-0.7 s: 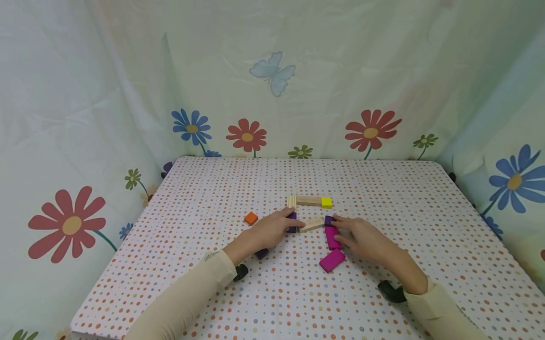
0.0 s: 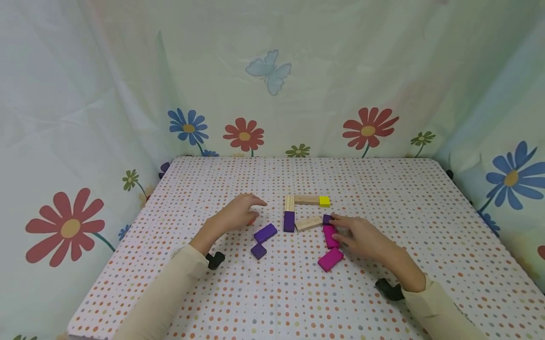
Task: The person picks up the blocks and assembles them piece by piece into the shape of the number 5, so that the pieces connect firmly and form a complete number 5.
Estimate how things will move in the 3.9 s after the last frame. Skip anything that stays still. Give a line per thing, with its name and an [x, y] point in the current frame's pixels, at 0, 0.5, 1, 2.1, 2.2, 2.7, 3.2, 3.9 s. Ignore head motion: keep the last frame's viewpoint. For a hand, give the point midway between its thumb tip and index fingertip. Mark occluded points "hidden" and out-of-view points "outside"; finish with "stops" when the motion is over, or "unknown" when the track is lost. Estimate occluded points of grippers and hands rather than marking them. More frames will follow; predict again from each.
small orange square block: [249, 218] [249, 218] [248, 220] [281, 260] stops
purple rectangular block: [266, 233] [266, 233] [266, 233] [266, 233] [266, 233] [266, 232] [266, 232] [289, 247]
left hand: [276, 210] [260, 217] [261, 220] [293, 262] [293, 262] [282, 231] [275, 236] [297, 249]

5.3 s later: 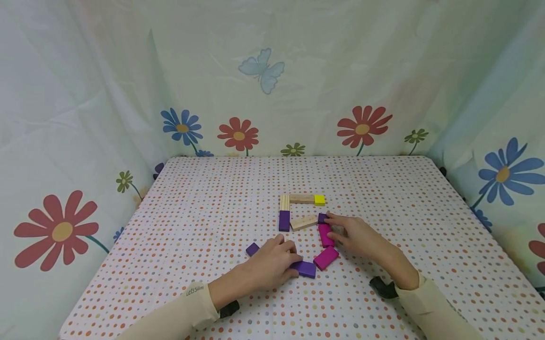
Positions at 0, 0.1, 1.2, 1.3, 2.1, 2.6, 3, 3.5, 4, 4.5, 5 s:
small dark purple square block: [253, 249] [253, 249] [253, 249] [253, 249] [253, 249] [253, 249] [255, 250] [261, 248] [267, 251] [268, 251] [271, 251]
left hand: [313, 267] [314, 267] [287, 262] [287, 261] [292, 261] [276, 249] [266, 249] [272, 249] [277, 250] stops

